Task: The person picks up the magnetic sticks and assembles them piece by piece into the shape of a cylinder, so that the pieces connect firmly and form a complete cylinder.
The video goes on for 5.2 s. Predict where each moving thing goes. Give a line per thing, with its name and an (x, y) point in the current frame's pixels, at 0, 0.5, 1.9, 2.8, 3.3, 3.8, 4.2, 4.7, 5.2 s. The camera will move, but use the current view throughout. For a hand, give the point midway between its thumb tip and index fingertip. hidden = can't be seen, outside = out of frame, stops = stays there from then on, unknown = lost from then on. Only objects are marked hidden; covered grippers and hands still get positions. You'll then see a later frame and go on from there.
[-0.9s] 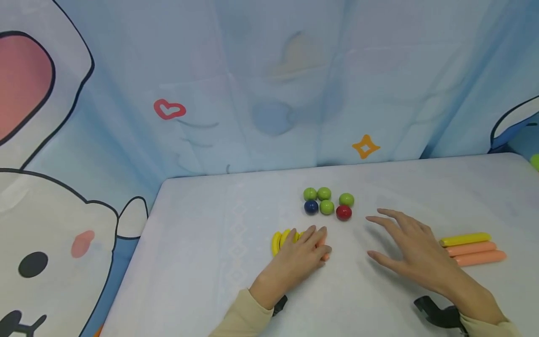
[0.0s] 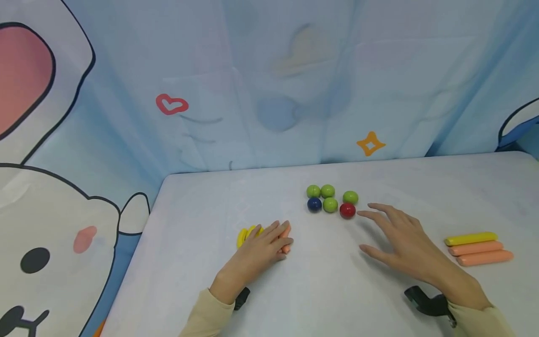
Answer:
pink curved stick: (286, 239) (284, 234) (304, 252) (302, 249) (304, 247) stops
dark blue ball: (314, 204) (314, 204) (314, 205) (323, 232) (325, 236) (332, 235) (323, 237) stops
left hand: (304, 243) (300, 234) (321, 251) (319, 248) (319, 246) stops
right hand: (371, 229) (371, 229) (325, 207) (332, 236) (332, 242) (339, 239) (332, 241) stops

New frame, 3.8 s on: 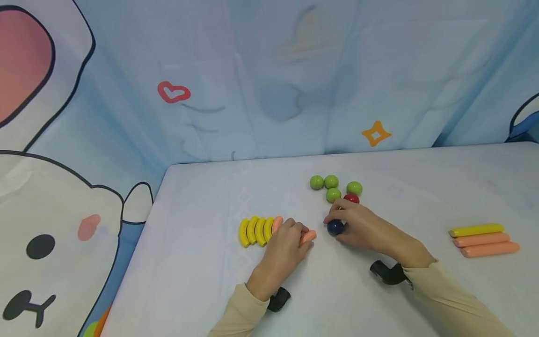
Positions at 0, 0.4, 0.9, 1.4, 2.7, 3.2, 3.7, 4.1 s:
pink curved stick: (307, 237) (308, 236) (307, 236) (309, 237) (327, 237) (332, 237) (347, 235) (353, 235)
dark blue ball: (335, 227) (326, 229) (324, 230) (325, 232) (348, 246) (352, 251) (366, 252) (374, 254)
left hand: (323, 236) (323, 237) (322, 236) (325, 236) (337, 235) (339, 234) (344, 200) (355, 197)
right hand: (342, 231) (335, 233) (333, 234) (335, 237) (349, 240) (348, 248) (359, 248) (367, 249)

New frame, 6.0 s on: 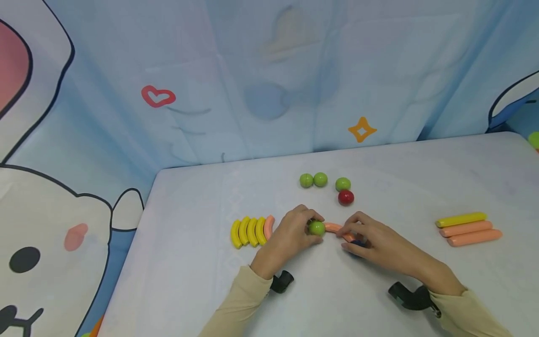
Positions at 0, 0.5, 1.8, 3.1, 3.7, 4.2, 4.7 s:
pink curved stick: (339, 229) (341, 227) (343, 227) (343, 238) (347, 249) (353, 253) (373, 261)
pink curved stick: (269, 227) hidden (300, 230) (309, 220) (314, 222) (321, 223) (348, 224)
dark blue ball: (357, 246) (357, 245) (360, 245) (339, 262) (340, 268) (343, 270) (354, 272)
green ball: (317, 228) (320, 224) (320, 224) (328, 221) (333, 224) (341, 226) (371, 234)
left hand: (335, 228) (295, 218) (313, 230) (324, 220) (328, 222) (336, 220) (359, 195)
right hand: (351, 240) (351, 238) (353, 237) (349, 227) (341, 225) (348, 228) (376, 234)

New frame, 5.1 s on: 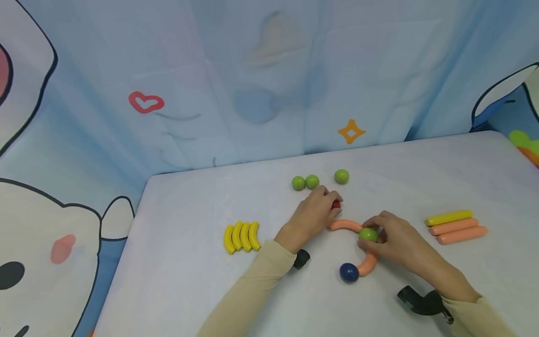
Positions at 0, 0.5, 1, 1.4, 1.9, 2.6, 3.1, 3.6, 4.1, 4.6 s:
yellow curved stick: (253, 235) (253, 235) (253, 235) (253, 235) (253, 235) (253, 235) (253, 235) (259, 231) (264, 228) (285, 243)
dark blue ball: (349, 272) (349, 272) (349, 272) (349, 272) (349, 272) (345, 273) (340, 275) stops
green ball: (368, 236) (368, 236) (367, 235) (366, 235) (366, 235) (362, 236) (359, 239) (360, 243) stops
red ball: (336, 204) (318, 219) (319, 229) stops
green ball: (342, 176) (353, 165) stops
left hand: (352, 205) (336, 217) (337, 229) (341, 228) (340, 225) (338, 227) (337, 227) (300, 217) (280, 224) (302, 242)
right hand: (373, 235) (373, 216) (365, 227) (365, 227) (364, 228) (358, 225) (355, 226) (356, 229) stops

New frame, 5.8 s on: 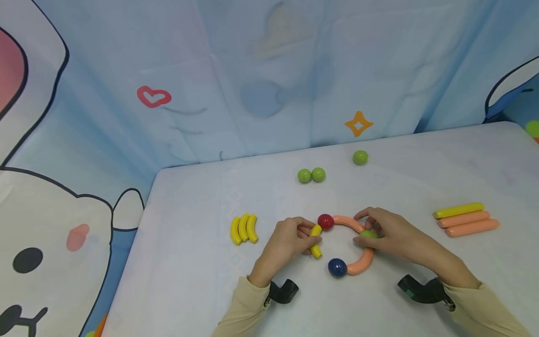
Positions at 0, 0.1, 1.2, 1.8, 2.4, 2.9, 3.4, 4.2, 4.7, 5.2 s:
yellow curved stick: (314, 242) (315, 242) (314, 240) (310, 238) (311, 239) (312, 240) (307, 230) (294, 222) stops
pink curved stick: (364, 263) (363, 264) (348, 266) (338, 266) (345, 266) (345, 266) (335, 266) (316, 256) stops
pink curved stick: (349, 222) (348, 221) (347, 221) (338, 220) (345, 225) (346, 225) (344, 227) (330, 221) stops
dark blue ball: (338, 268) (337, 268) (329, 262) (319, 259) (319, 259) (319, 260) (311, 255) (294, 244) stops
green ball: (368, 238) (368, 238) (366, 238) (362, 243) (358, 248) (359, 248) (354, 251) (336, 243) stops
red ball: (326, 222) (325, 221) (323, 220) (323, 220) (323, 219) (323, 220) (323, 218) (311, 211) stops
left hand: (331, 233) (330, 233) (330, 232) (327, 225) (341, 218) (340, 217) (329, 251) (312, 242) stops
right hand: (366, 228) (366, 228) (341, 263) (341, 248) (354, 230) (354, 234) (351, 235) (385, 213) (449, 215) (458, 211)

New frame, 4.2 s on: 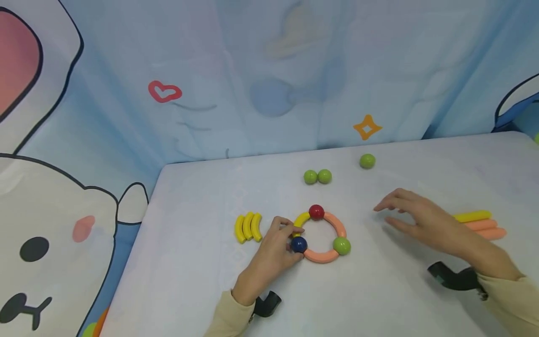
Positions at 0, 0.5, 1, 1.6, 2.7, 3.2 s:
yellow straight stick: (470, 216) (459, 217) (459, 215) (350, 196) (320, 196) (319, 196)
right hand: (391, 217) (455, 222) (464, 218) (363, 200) (331, 196) (339, 195)

